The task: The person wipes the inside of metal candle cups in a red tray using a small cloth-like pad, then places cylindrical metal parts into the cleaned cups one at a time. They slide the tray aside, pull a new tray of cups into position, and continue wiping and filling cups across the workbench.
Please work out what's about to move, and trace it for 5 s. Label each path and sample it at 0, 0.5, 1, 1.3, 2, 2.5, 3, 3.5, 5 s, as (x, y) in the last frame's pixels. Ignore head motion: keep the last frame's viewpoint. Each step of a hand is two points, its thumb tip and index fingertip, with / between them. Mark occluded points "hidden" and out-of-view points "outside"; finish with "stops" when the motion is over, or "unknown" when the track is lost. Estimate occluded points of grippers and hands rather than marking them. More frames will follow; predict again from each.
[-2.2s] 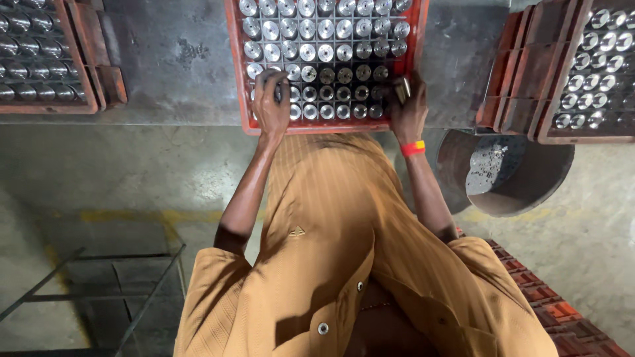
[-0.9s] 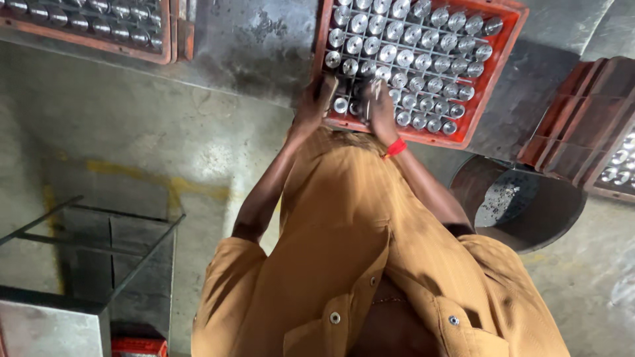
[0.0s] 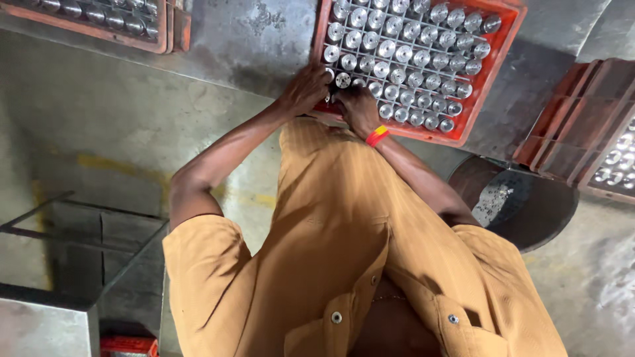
left hand: (325, 94)/(323, 93) (326, 96)/(326, 80) (340, 96)/(345, 85) (361, 84)/(359, 75) (344, 102)/(356, 83) (349, 105)/(347, 96) (347, 116)/(350, 98) (376, 99)/(383, 82) (378, 109)/(395, 101)
right hand: (337, 105)/(336, 98) (360, 94)/(359, 82) (373, 95)/(376, 88) (377, 96)/(379, 89) (377, 109)/(380, 94) (381, 116)/(377, 106) (378, 118)/(382, 98) (403, 106)/(405, 93) (391, 118)/(389, 109)

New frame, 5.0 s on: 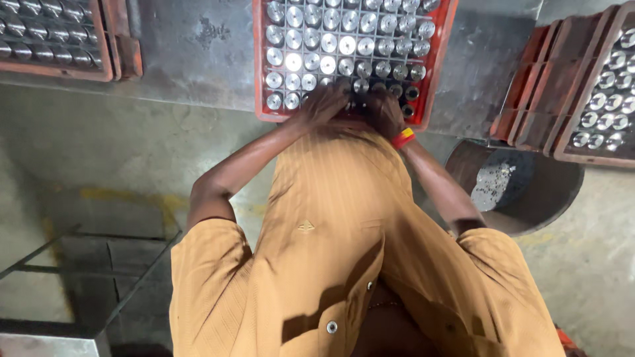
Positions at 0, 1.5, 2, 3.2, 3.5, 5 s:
shiny metal cylinder: hidden hidden (375, 90) (367, 97) (374, 88) (399, 93)
shiny metal cylinder: hidden hidden hidden (404, 112) (421, 101) (407, 121)
left hand: (343, 104)/(358, 93) (380, 88)/(374, 82) (368, 90)/(373, 76) (370, 103)/(375, 92) (373, 103)/(374, 86) (393, 103)/(401, 79)
right hand: (358, 111)/(355, 102) (394, 95)/(395, 87) (404, 98)/(406, 88) (418, 107)/(418, 97) (402, 108)/(405, 95) (400, 125)/(411, 110)

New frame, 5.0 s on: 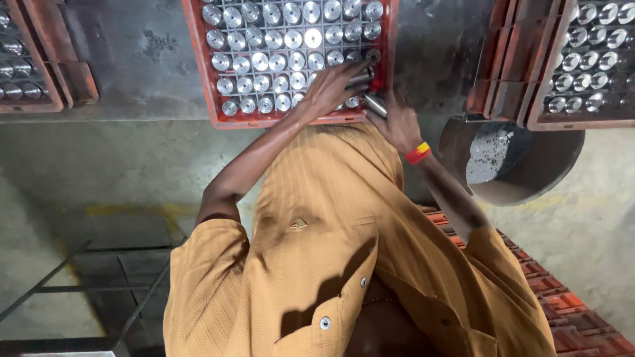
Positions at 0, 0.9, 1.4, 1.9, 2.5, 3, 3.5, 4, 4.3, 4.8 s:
handful of small dark discs: hidden hidden hidden hidden hidden outside outside outside (269, 61) (261, 87)
left hand: (360, 87)/(365, 61) (266, 39)/(269, 30) (209, 17)/(201, 34) (202, 16)/(195, 38) (200, 10)/(193, 34) (201, 8)/(194, 33) (203, 7)/(191, 30) (202, 18)/(186, 12) (243, 56)/(249, 48) (248, 60)/(253, 51)
right hand: (369, 109)/(380, 92) (365, 113)/(360, 102) unknown

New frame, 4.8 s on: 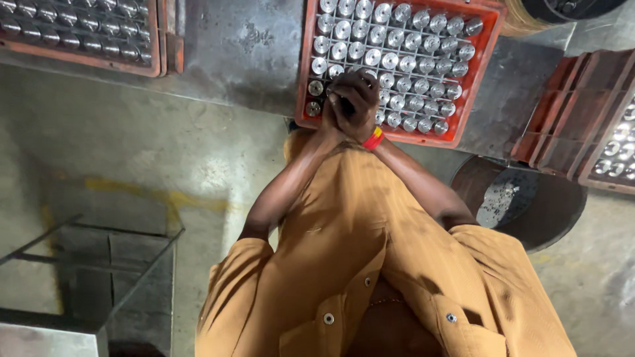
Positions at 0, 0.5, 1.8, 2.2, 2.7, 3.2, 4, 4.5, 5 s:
handful of small dark discs: (345, 99) (301, 103) (289, 106) (301, 109) (321, 110) (319, 112) (328, 112) (344, 111) (342, 110)
left hand: (336, 73)/(344, 66) (283, 81)/(297, 74) (274, 85)/(284, 89) (287, 84)/(298, 94) (314, 83)/(325, 98) (318, 88)/(325, 100) (330, 86)/(336, 94) (350, 85)/(357, 94) (347, 88)/(357, 92)
right hand: (332, 93)/(335, 89) (345, 74)/(343, 69) (330, 108)/(330, 102) (322, 107)/(325, 103) (344, 108)/(345, 101) (337, 107)/(340, 103) (345, 115)/(350, 109) (366, 110)/(367, 101) (361, 111)/(362, 105)

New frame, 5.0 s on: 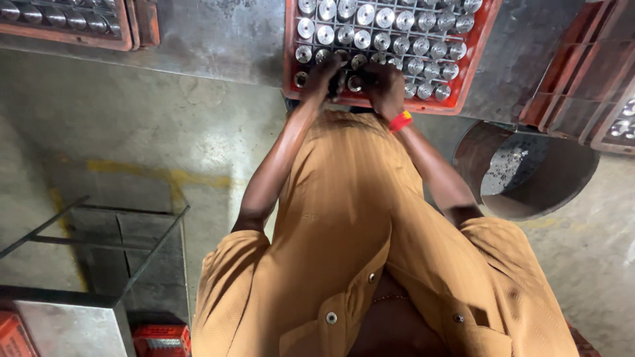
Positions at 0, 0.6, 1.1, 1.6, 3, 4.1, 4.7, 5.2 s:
handful of small dark discs: (337, 77) (338, 77) (371, 78) (360, 83) (403, 92) (410, 88) (403, 87) (411, 89)
left hand: (341, 51)/(352, 55) (336, 50)/(349, 56) (378, 60)/(383, 52) (358, 54)/(372, 57) (404, 71)/(411, 62) (413, 72)/(416, 58) (399, 63)/(407, 63) (412, 66)/(418, 60)
right hand: (358, 77)/(360, 69) (373, 86)/(377, 81) (377, 81)/(376, 71) (385, 85)/(387, 81) (416, 83)/(413, 76) (425, 83)/(424, 71) (436, 90)/(440, 85) (425, 85)/(418, 72)

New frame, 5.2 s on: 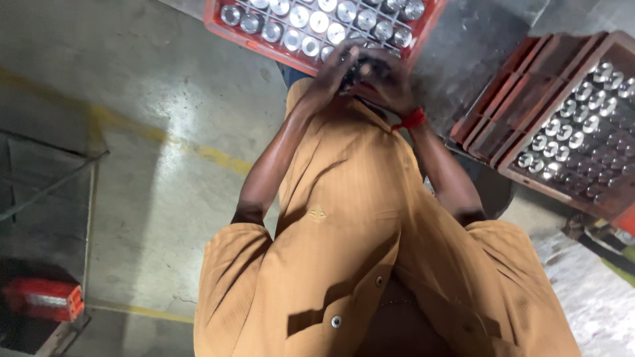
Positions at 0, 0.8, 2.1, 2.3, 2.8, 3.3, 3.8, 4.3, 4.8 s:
handful of small dark discs: (352, 71) (218, 19) (248, 16) (258, 15) (279, 25) (255, 18) (284, 21) (274, 14) (287, 24)
left hand: (355, 46)/(366, 43) outside outside outside outside outside outside/(299, 4) outside outside/(303, 3)
right hand: (364, 69)/(361, 55) outside (270, 13)/(281, 7) (279, 3)/outside (285, 25)/(290, 14) (292, 21)/(299, 13) (303, 23)/(310, 8) (303, 26)/(311, 20) (329, 38)/(334, 31)

